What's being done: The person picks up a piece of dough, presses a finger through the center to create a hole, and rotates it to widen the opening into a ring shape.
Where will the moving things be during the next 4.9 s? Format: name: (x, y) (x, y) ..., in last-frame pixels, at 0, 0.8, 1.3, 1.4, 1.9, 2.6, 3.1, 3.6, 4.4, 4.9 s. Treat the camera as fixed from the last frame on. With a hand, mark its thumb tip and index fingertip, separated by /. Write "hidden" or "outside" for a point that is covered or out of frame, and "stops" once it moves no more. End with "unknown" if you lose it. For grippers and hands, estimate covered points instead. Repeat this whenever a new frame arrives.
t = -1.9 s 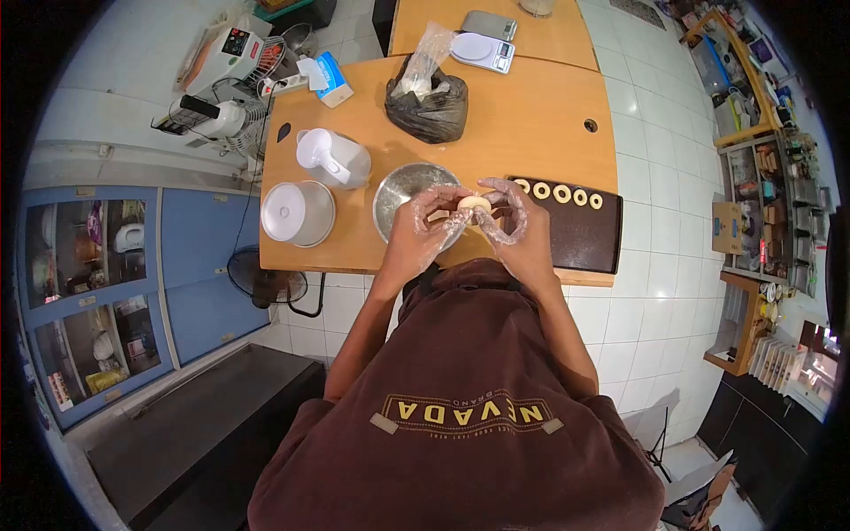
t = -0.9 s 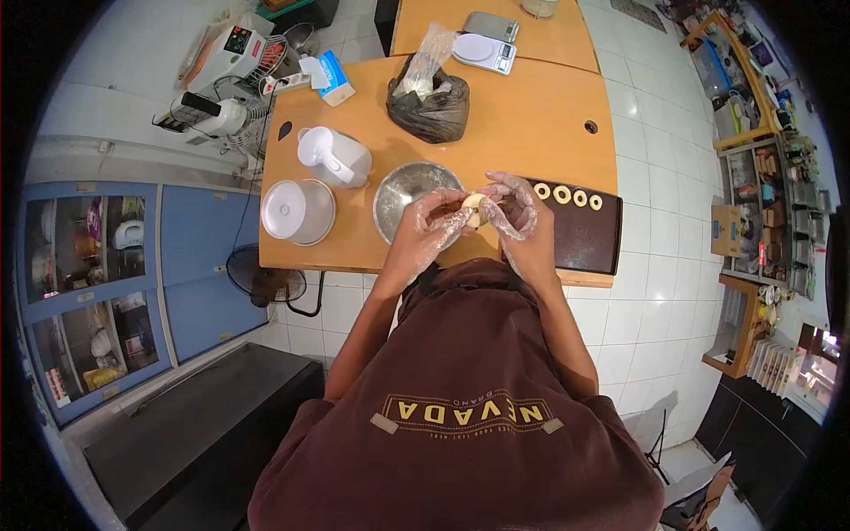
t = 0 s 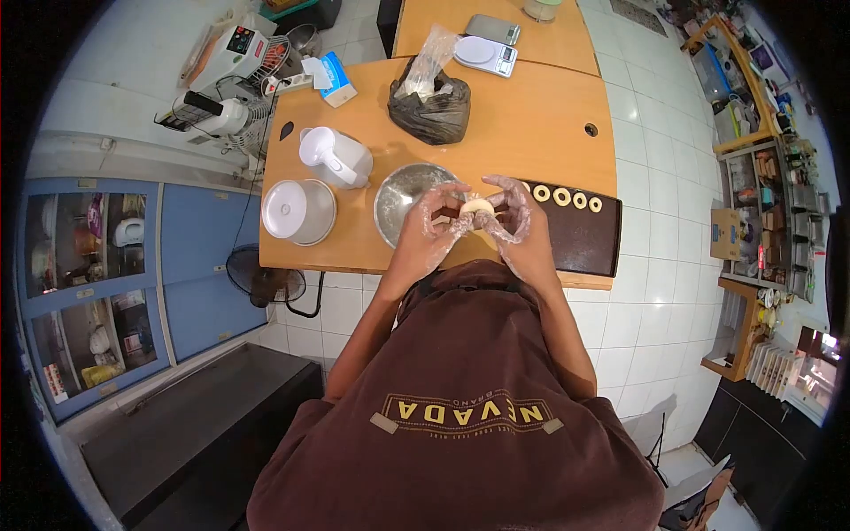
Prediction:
left hand: (469, 221)/(468, 189) (468, 217)/(469, 199) (469, 215)/(467, 200) (466, 212)/(465, 199) (470, 217)/(467, 198) (466, 213)/(463, 194) (467, 211)/(463, 191) (468, 213)/(469, 198) (462, 222)/(459, 206) (462, 222)/(460, 198)

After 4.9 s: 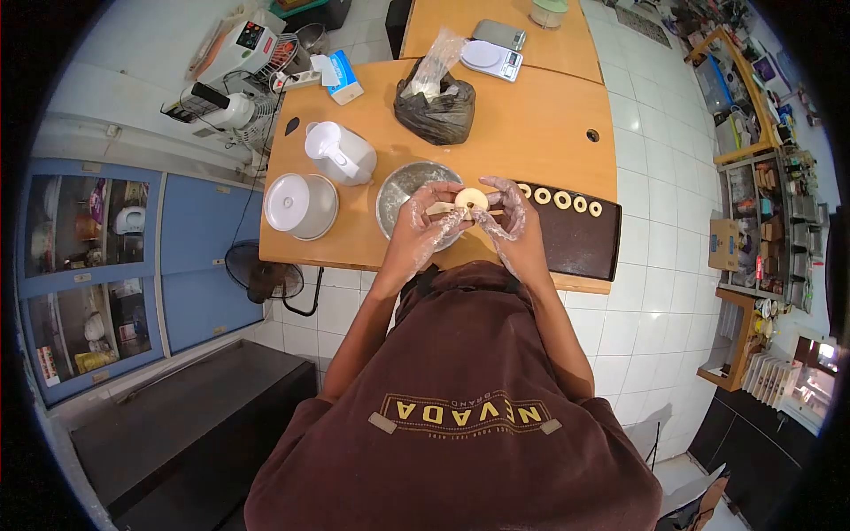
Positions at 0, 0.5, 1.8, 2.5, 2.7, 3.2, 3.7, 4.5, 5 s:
pale dough ring: (471, 202) (467, 210) (451, 209) (382, 185) (369, 187) (329, 190) (343, 200) (346, 191) (364, 177)
left hand: (464, 213)/(463, 190) (460, 220)/(461, 193) (444, 222)/(446, 203) (375, 198)/(381, 179) (358, 196)/(369, 183) (316, 191)/(334, 178) (329, 199)/(343, 189) (334, 195)/(350, 178) (356, 186)/(363, 168)
right hand: (474, 214)/(483, 183) (472, 223)/(477, 188) (460, 216)/(465, 182) (384, 191)/(394, 159) (369, 192)/(379, 160) (325, 191)/(338, 160) (339, 205)/(358, 176) (346, 197)/(359, 166) (360, 183)/(380, 153)

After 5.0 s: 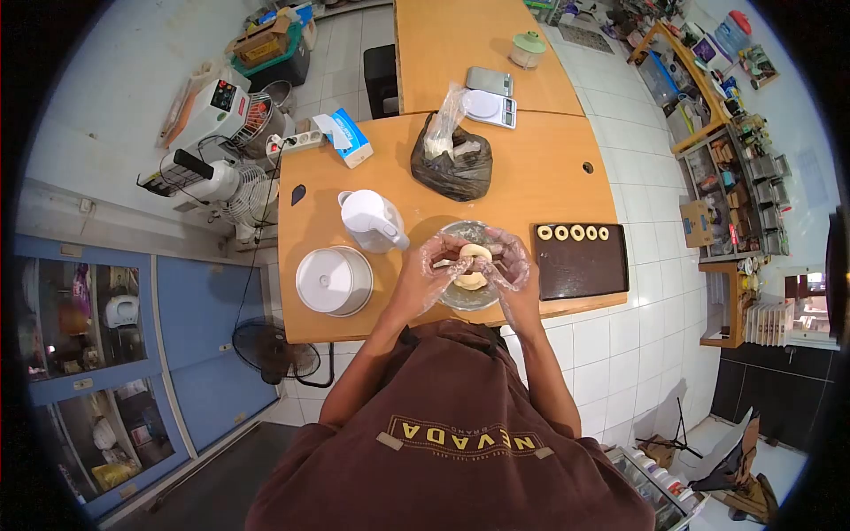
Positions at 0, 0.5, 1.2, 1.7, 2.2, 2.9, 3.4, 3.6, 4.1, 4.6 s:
pale dough ring: (474, 255) (472, 247) (468, 247) (461, 247) (458, 252) (466, 247) (461, 246) (464, 246) (464, 246) (456, 244)
left hand: (466, 264)/(465, 245) (463, 249)/(463, 229) (464, 257)/(459, 235) (457, 256)/(456, 236) (457, 258)/(458, 234) (459, 261)/(460, 248) (457, 253)/(456, 245) (458, 258)/(457, 249) (460, 257)/(460, 248) (456, 249)/(458, 240)
right hand: (478, 262)/(489, 231) (480, 261)/(485, 225) (473, 257)/(480, 223) (462, 259)/(469, 228) (465, 264)/(470, 230) (469, 255)/(477, 221) (463, 257)/(470, 223) (468, 255)/(477, 218) (466, 252)/(475, 215) (462, 256)/(470, 218)

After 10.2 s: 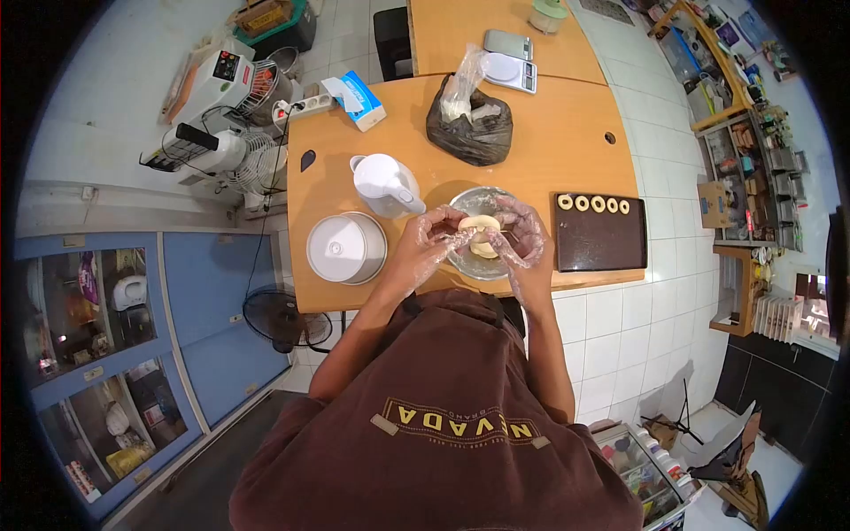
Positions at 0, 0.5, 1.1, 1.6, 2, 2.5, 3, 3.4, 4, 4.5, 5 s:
pale dough ring: (479, 226) (529, 228) (576, 218) (606, 227) (625, 236) (631, 239) (629, 234) (620, 229) (623, 222) (620, 223) (616, 225)
left hand: (470, 235)/(469, 221) (513, 237)/(518, 224) (560, 230)/(562, 214) (587, 236)/(586, 216) (615, 248)/(612, 230) (622, 249)/(620, 236) (619, 244)/(618, 234) (613, 237)/(607, 222) (618, 235)/(607, 208) stops
right hand: (487, 235)/(499, 201) (536, 237)/(545, 206) (586, 227)/(582, 197) (624, 235)/(616, 205) (637, 243)/(629, 214) (639, 248)/(635, 219) (640, 241)/(637, 214) (628, 239)/(627, 210) (630, 228)/(629, 202) (627, 230)/(624, 205) (622, 235)/(620, 211)

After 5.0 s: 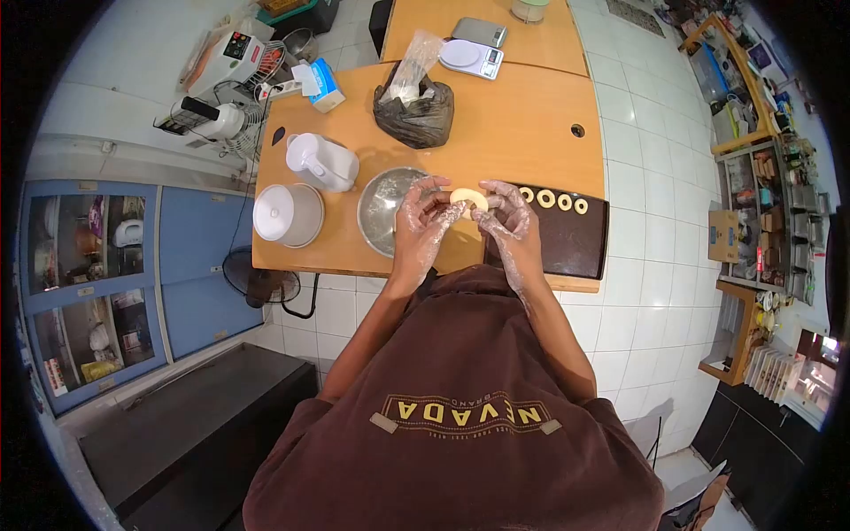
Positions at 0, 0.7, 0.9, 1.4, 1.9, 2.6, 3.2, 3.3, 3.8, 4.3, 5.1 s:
right hand: (477, 213)/(482, 185) (469, 217)/(474, 194) (468, 219)/(478, 190) stops

